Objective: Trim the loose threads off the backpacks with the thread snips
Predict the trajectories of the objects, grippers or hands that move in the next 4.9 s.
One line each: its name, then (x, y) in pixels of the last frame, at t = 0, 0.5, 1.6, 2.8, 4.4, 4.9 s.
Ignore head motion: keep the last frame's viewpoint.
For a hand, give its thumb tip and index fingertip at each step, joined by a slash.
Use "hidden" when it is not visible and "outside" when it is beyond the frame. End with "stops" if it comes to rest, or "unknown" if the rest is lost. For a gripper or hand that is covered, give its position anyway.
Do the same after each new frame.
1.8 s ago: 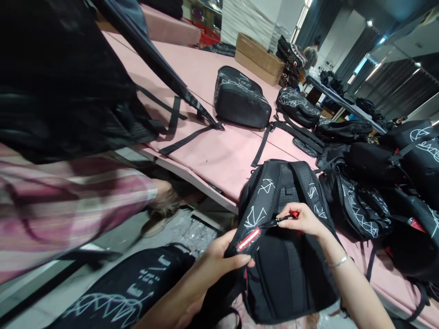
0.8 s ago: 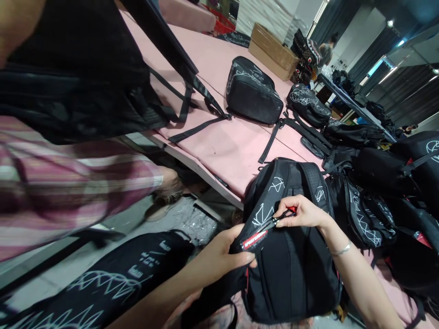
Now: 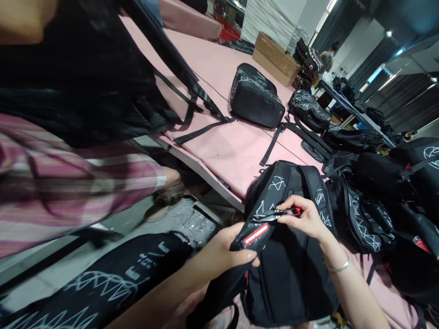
black backpack with white strap print: (288, 242) (290, 242) (295, 249) (309, 251) (305, 246) (288, 233)
red and black thread snips: (280, 213) (284, 216) (285, 229) (307, 244) (333, 255) (360, 273)
left hand: (258, 256)/(260, 241) (258, 254)/(261, 242) (277, 258)/(277, 237) (299, 255)/(295, 238) (257, 231)/(247, 231) unknown
right hand: (277, 224)/(277, 215) (284, 221)/(282, 213) (286, 233)/(283, 227) (314, 249)/(311, 241) (333, 257)/(331, 250) (357, 266)/(356, 260)

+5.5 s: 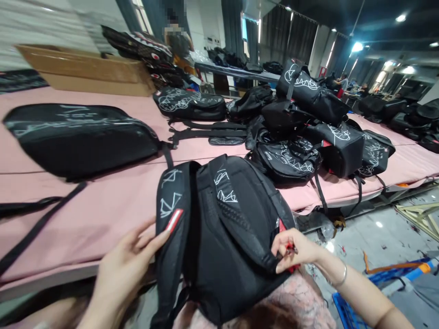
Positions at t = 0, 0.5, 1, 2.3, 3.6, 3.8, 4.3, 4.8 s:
black backpack with white strap print: (223, 238) (233, 232) (234, 229) (235, 221) stops
red and black thread snips: (288, 247) (275, 272) (275, 234) (278, 259) (286, 233) (285, 240) (271, 243) (271, 241)
left hand: (173, 227)/(161, 217) (235, 230)/(232, 221) (236, 221)/(237, 224) (261, 253)/(262, 243) (267, 258)/(267, 253) (258, 254)/(261, 258) (256, 252)/(256, 259) (256, 252)/(255, 261)
right hand: (274, 273)/(275, 256) (263, 280)/(266, 272) (274, 243)/(271, 233) (268, 268)/(267, 259) (288, 236)/(285, 232) (285, 241)/(282, 237) (275, 235)/(276, 239) (275, 234)/(274, 238)

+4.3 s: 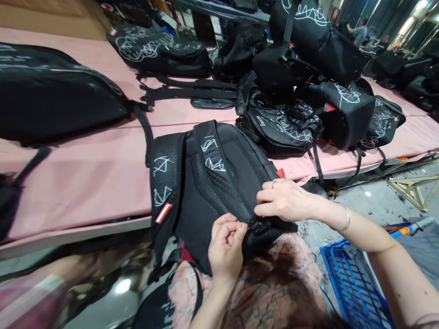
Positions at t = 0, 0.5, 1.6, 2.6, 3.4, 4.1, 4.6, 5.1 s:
red and black thread snips: (257, 217) (256, 215) (277, 219) (256, 213) (268, 228) (267, 222) (270, 224) (275, 224)
left hand: (241, 224)/(243, 231) (240, 224)/(241, 233) (237, 210)/(236, 216) (243, 212)/(238, 221) (234, 208)/(234, 209) (255, 213)/(254, 221) (259, 217)/(259, 219) (255, 220)/(256, 225)
right hand: (261, 209)/(263, 213) (261, 208)/(261, 211) (272, 226)/(270, 211) (261, 212)/(262, 208) (266, 215)/(263, 217) (269, 214)/(263, 220) (269, 217)/(264, 221) (272, 220)/(270, 218)

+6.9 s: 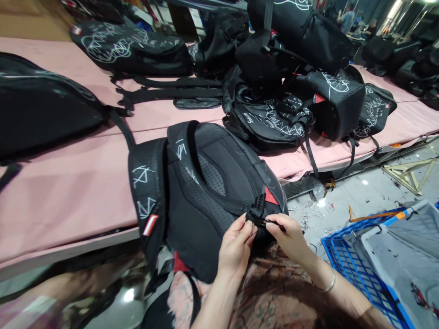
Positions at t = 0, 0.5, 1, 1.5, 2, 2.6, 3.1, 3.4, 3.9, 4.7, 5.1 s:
red and black thread snips: (273, 223) (273, 215) (267, 210) (263, 208) (261, 196) (266, 209) (264, 218) (270, 224) (260, 241) (252, 239) (255, 219)
left hand: (254, 222)/(254, 215) (253, 222)/(252, 218) (252, 221)/(254, 222) (255, 220)/(255, 225) (248, 218)/(246, 219) (228, 209)/(235, 206) (256, 258)/(269, 256) (122, 282)/(162, 257) (235, 250)/(239, 258) (235, 256)/(239, 262) (242, 258)/(245, 248)
right hand: (268, 225)/(262, 225) (272, 217)/(267, 219) (266, 213)/(266, 208) (265, 213)/(264, 203) (257, 207)/(252, 200) (259, 214)/(258, 203) (251, 233)/(266, 237) (260, 232)/(272, 237) (260, 244)/(256, 237) (252, 241)/(249, 239) (238, 231)/(251, 233)

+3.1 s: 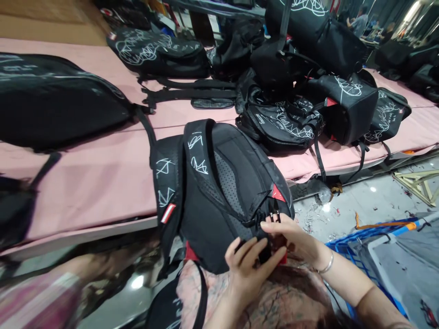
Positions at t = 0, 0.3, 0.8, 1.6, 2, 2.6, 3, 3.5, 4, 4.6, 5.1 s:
black backpack with white strap print: (223, 194) (221, 197) (222, 200) (222, 199) (222, 197) (221, 197) (222, 195) (223, 195) (217, 193) (221, 199) (235, 190)
red and black thread snips: (273, 216) (277, 223) (268, 238) (261, 235) (265, 216) (259, 229) (258, 232) (253, 233) (252, 232) (258, 236) (212, 242)
left hand: (263, 255)/(276, 254) (150, 261)/(182, 243) (246, 244)/(248, 253) (245, 250)/(248, 256) (252, 252)/(253, 243) (237, 248)/(236, 240) (239, 248)/(238, 241) (241, 247)/(241, 241) (232, 248)/(235, 244) (221, 263)/(223, 277) (169, 269)/(165, 271)
right hand: (260, 229)/(273, 235) (267, 230)/(279, 236) (269, 241)/(265, 234) (261, 237)/(258, 235) (248, 226)/(260, 230) (265, 232)/(261, 227) (264, 232)/(261, 234) (259, 234)/(256, 235) (261, 235)/(256, 232) (255, 237)/(253, 235) (214, 247)/(208, 238)

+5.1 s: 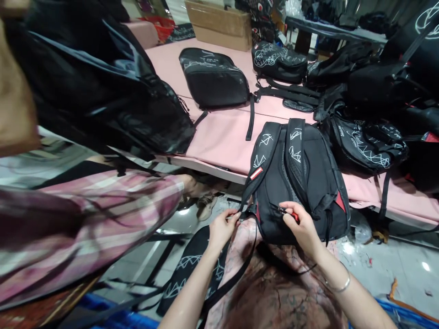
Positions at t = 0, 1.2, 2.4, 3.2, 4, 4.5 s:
red and black thread snips: (283, 212) (267, 216) (274, 204) (289, 202) (289, 200) (278, 209)
left hand: (241, 213)/(236, 213) (249, 205)/(244, 210) (263, 212)/(252, 208) (260, 211)/(255, 211) (269, 213)/(269, 204) (258, 206)/(255, 201)
right hand: (284, 216)/(280, 208) (267, 212)/(261, 205) (267, 205)/(268, 207) (276, 203)/(276, 211) (278, 205)/(275, 208) (284, 212)/(278, 210)

